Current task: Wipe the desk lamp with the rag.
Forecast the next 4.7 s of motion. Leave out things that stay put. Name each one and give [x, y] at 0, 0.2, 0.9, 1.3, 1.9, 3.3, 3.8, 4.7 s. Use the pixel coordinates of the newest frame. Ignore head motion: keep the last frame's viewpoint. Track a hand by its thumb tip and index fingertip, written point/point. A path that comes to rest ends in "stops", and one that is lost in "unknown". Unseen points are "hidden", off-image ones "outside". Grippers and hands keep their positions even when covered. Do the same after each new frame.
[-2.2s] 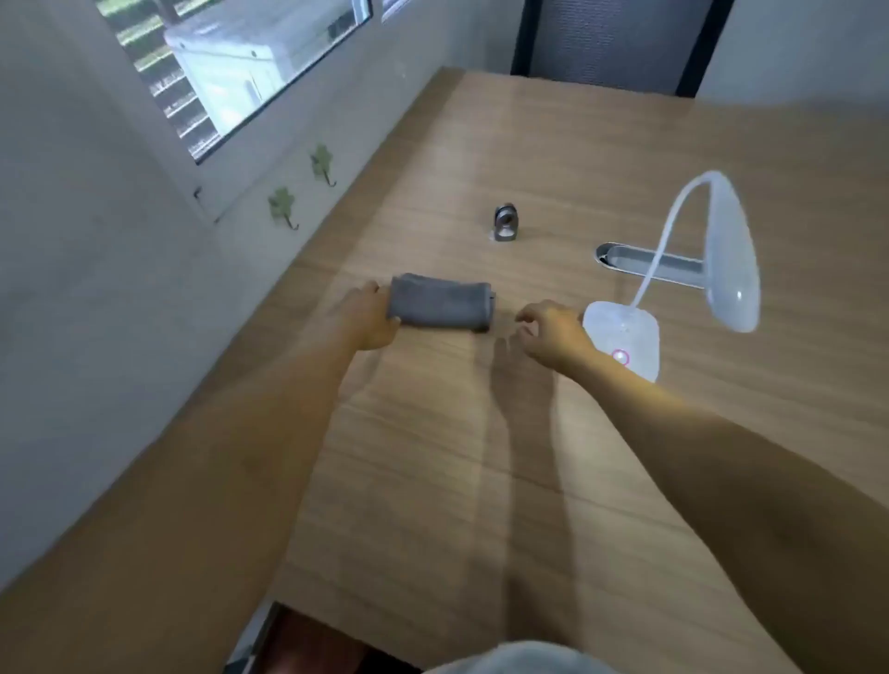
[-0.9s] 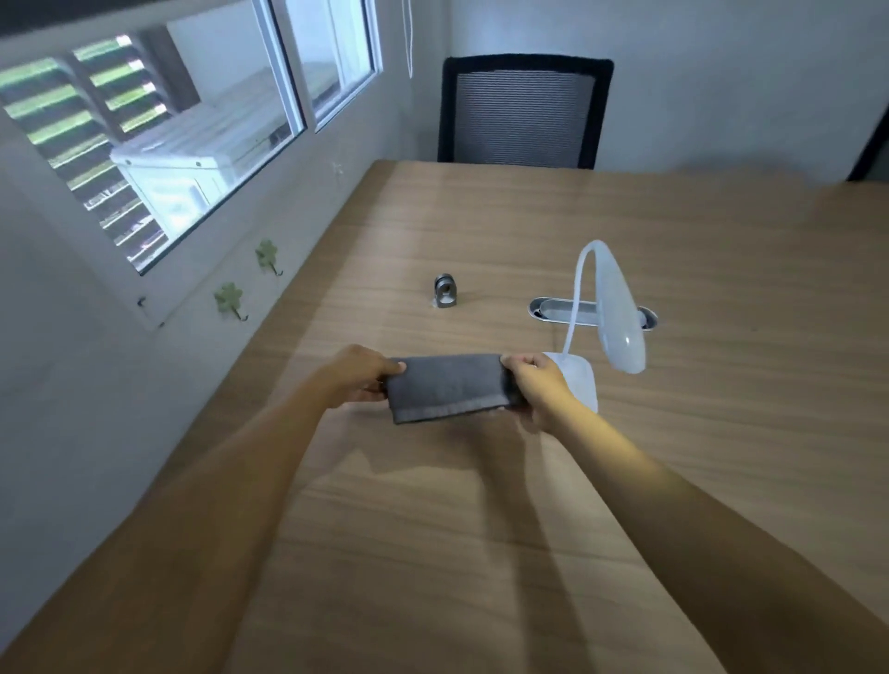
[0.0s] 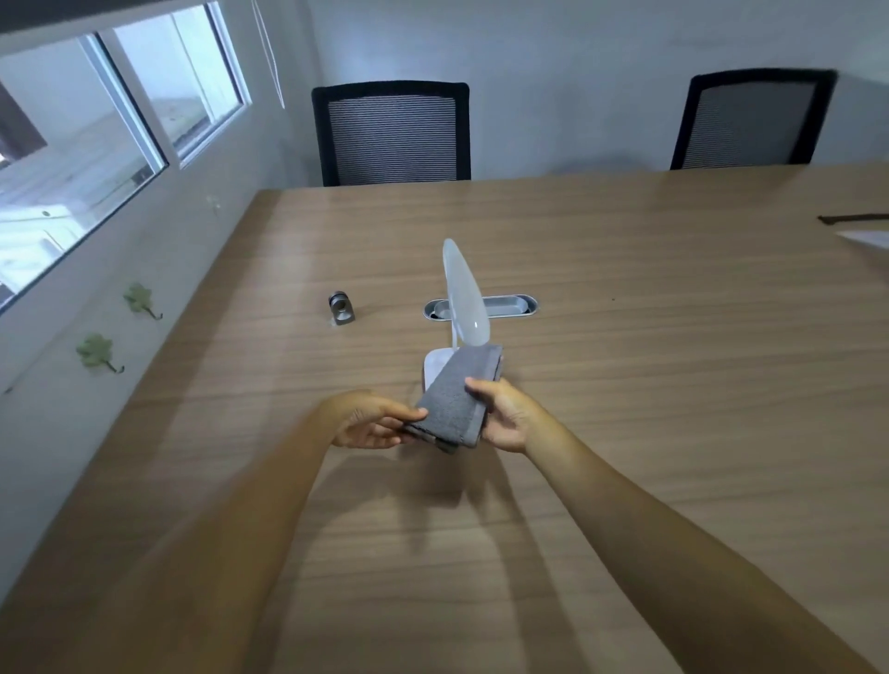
folded gray rag: [456, 399] [471, 396] [523, 360] [538, 238] [510, 257] [520, 275] [505, 297] [514, 384]
left hand: [427, 418]/[422, 425] [429, 403]/[423, 418] [452, 230]/[452, 245] [454, 235]/[454, 249] [455, 242]/[455, 252] [454, 241]/[450, 249] stops
right hand: [460, 383]/[458, 374] [480, 392]/[485, 363] [528, 353]/[528, 327] [547, 231]/[540, 212] [514, 253]/[514, 235] [523, 275]/[521, 259] [508, 296]/[509, 277] [521, 368]/[518, 365]

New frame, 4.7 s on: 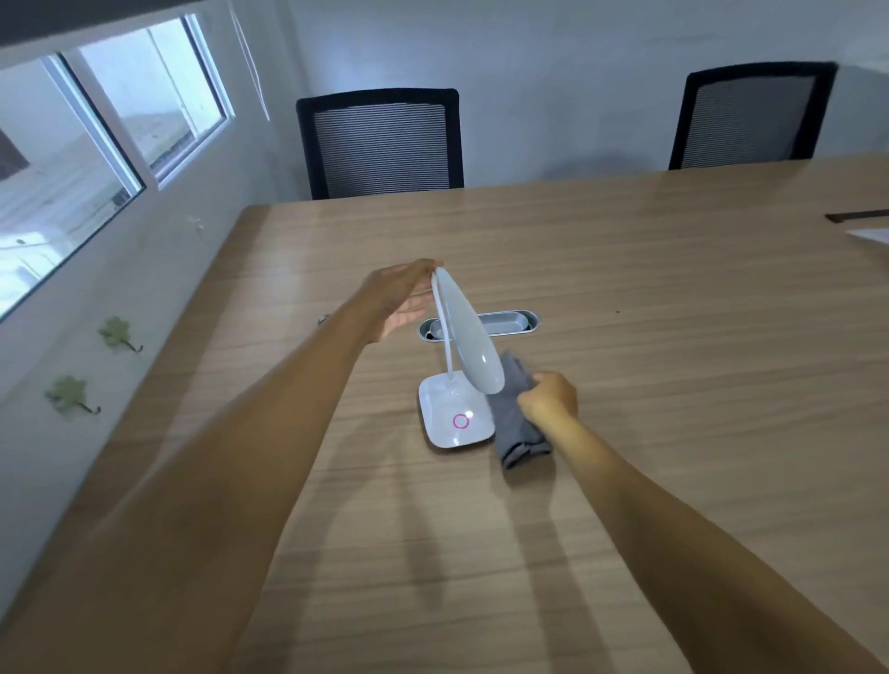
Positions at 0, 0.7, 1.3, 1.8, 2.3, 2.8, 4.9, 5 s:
folded gray rag: [515, 413] [462, 404] [411, 428] [380, 444] [435, 423] [507, 386] hidden [392, 396]
right hand: [523, 396]/[519, 391] [481, 410]/[477, 399] [439, 431]/[424, 416] [410, 432]/[391, 426] [433, 400]/[427, 401] [505, 362]/[500, 361] unknown

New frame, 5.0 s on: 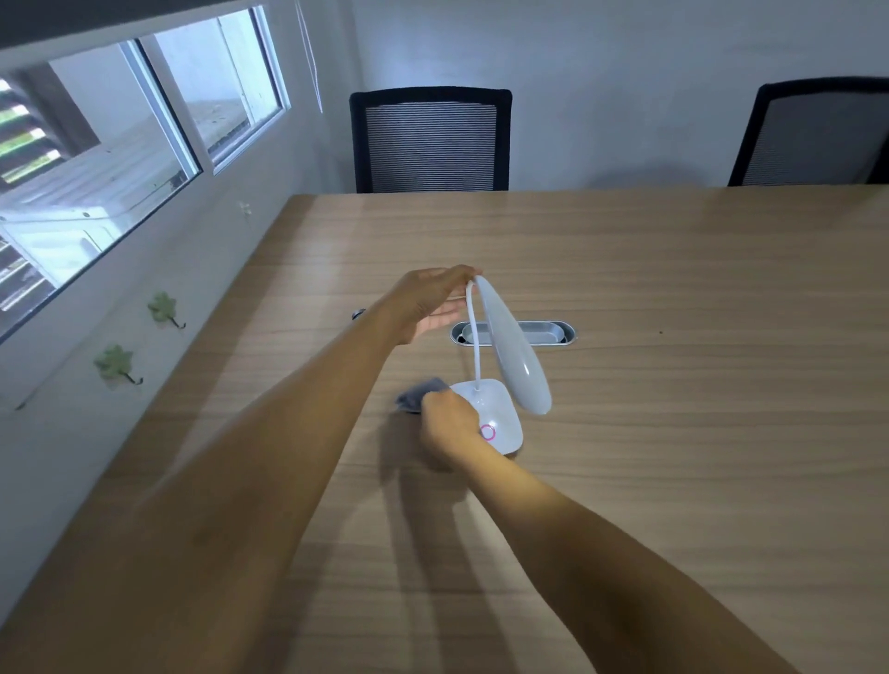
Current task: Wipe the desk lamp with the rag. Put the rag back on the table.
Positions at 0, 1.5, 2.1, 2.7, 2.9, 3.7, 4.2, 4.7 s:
folded gray rag: [421, 397] [528, 425] [506, 435] [505, 441] [465, 454] [268, 478] [268, 480] [263, 472]
left hand: [482, 273]/[480, 277] [485, 273]/[482, 278] [484, 273]/[480, 281] [442, 326]/[435, 344] [443, 392]/[438, 408] [269, 426]/[269, 424] [270, 428]/[266, 433] [391, 414]/[375, 387]
right hand: [438, 411]/[433, 407] [538, 394]/[542, 404] [521, 420]/[518, 414] [512, 427]/[512, 419] [470, 441]/[466, 431] [302, 473]/[297, 472] [314, 470]/[312, 478] [531, 450]/[531, 429]

